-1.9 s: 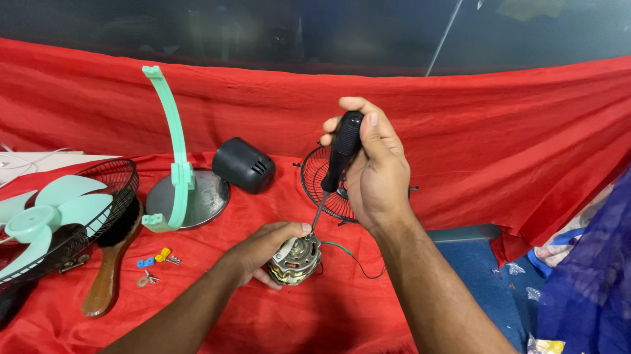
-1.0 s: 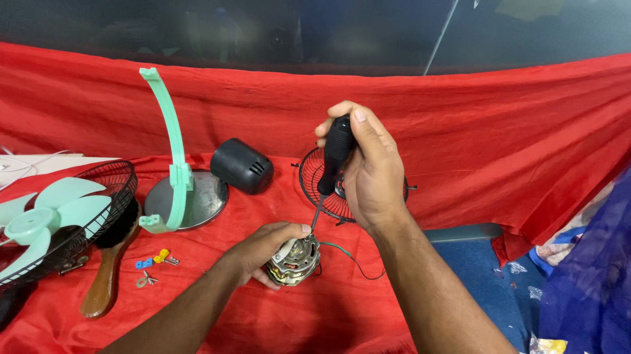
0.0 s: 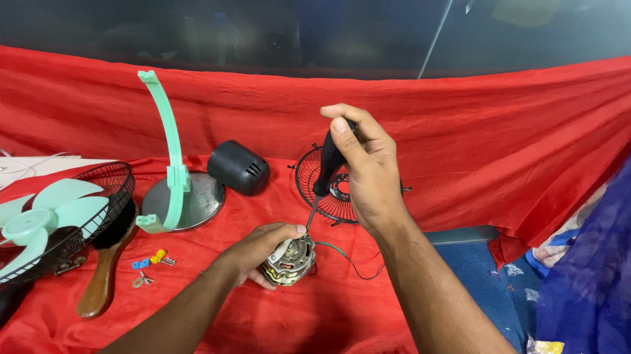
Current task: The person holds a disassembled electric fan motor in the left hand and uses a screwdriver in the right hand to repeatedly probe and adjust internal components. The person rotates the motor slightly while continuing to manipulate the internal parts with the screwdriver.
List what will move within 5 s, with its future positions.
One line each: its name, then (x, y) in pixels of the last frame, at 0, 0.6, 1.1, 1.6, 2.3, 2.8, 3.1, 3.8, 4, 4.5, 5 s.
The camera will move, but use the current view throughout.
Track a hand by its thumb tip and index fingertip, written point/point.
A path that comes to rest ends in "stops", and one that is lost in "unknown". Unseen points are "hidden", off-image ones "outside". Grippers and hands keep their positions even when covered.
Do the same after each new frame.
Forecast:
right hand: (336, 124)/(325, 114) (341, 122)/(332, 119) (356, 120)/(341, 115) (369, 108)/(337, 107) (366, 109)/(338, 106) (342, 116)/(335, 105) (367, 110)/(336, 109) (370, 108)/(335, 112) (344, 115)/(334, 110) (374, 111)/(339, 113) (365, 111)/(332, 108)

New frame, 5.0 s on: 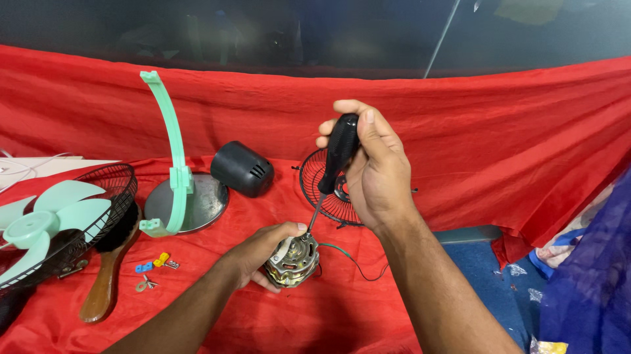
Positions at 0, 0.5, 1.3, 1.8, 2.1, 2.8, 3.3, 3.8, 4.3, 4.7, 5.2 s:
right hand: (370, 110)/(337, 107) (345, 117)/(340, 111) (367, 117)/(346, 106) (345, 117)/(339, 102) (365, 116)/(345, 109) (352, 120)/(336, 113) (372, 114)/(341, 106) (354, 118)/(342, 110) (353, 117)/(342, 112) (380, 108)/(344, 104) (356, 121)/(343, 102)

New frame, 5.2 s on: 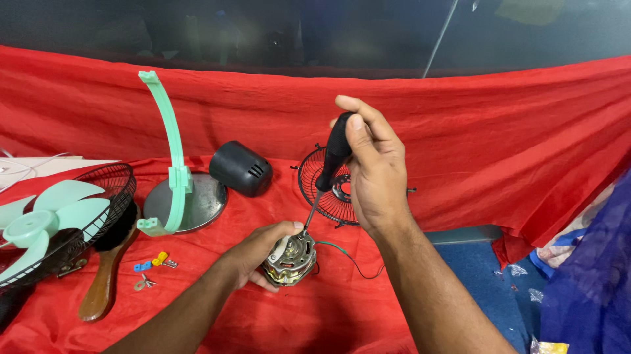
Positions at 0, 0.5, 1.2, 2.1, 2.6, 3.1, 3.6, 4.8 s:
right hand: (354, 120)/(342, 102) (348, 122)/(347, 105) (353, 118)/(347, 98) (377, 117)/(352, 107) (378, 115)/(350, 106) (377, 118)/(348, 109) (358, 116)/(346, 104) (354, 117)/(345, 107)

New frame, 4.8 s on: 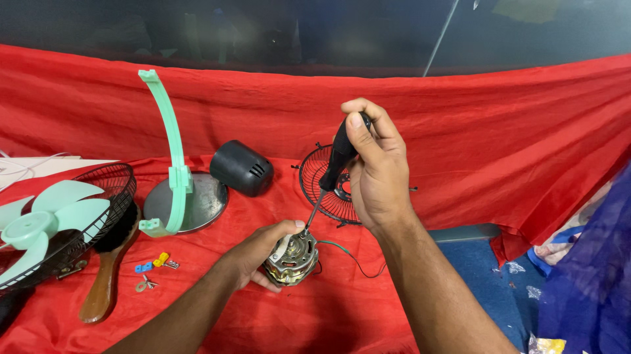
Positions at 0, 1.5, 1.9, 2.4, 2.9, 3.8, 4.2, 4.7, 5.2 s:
black-handled screwdriver: (335, 166) (336, 164) (320, 161) (318, 164) stops
left hand: (300, 223)/(307, 245) (289, 229)/(304, 243) (275, 225)/(295, 244) (280, 229)/(297, 244) (285, 231)/(298, 242) (281, 228)/(303, 251) (283, 231)/(298, 246) (283, 227)/(291, 239) (289, 232)/(294, 240)
right hand: (354, 115)/(344, 105) (373, 114)/(350, 99) (339, 117)/(334, 94) (330, 119)/(328, 100) (327, 116)/(324, 101) (327, 120)/(321, 103) (332, 122)/(326, 103) (349, 113)/(324, 93) (344, 119)/(325, 100)

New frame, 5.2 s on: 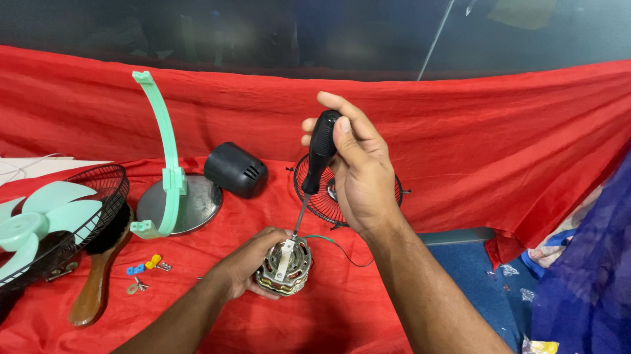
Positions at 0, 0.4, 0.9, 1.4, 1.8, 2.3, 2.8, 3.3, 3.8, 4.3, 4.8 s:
right hand: (344, 122)/(324, 103) (333, 119)/(326, 103) (336, 120)/(327, 107) (360, 113)/(330, 106) (339, 116)/(325, 97) (328, 122)/(326, 106) (349, 115)/(329, 98) (343, 118)/(322, 99) stops

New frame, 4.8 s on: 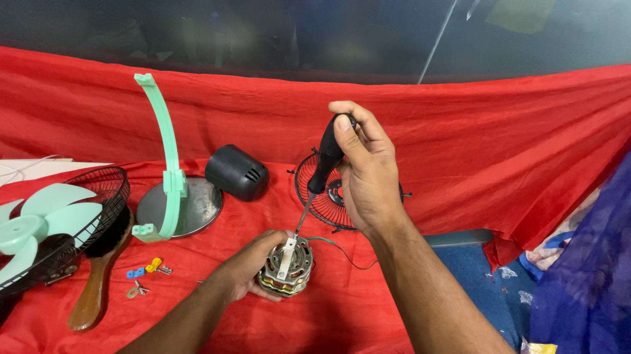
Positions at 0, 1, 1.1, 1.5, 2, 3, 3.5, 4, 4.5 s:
black-handled screwdriver: (323, 169) (325, 168) (324, 168) (319, 170) (318, 168) (330, 171) (326, 178) stops
right hand: (342, 119)/(333, 105) (361, 116)/(334, 107) (340, 118)/(330, 107) (360, 114)/(326, 100) (346, 119)/(330, 103) (344, 124)/(334, 108) (356, 135)/(333, 112) (341, 146)/(332, 115) (322, 150)/(325, 121)

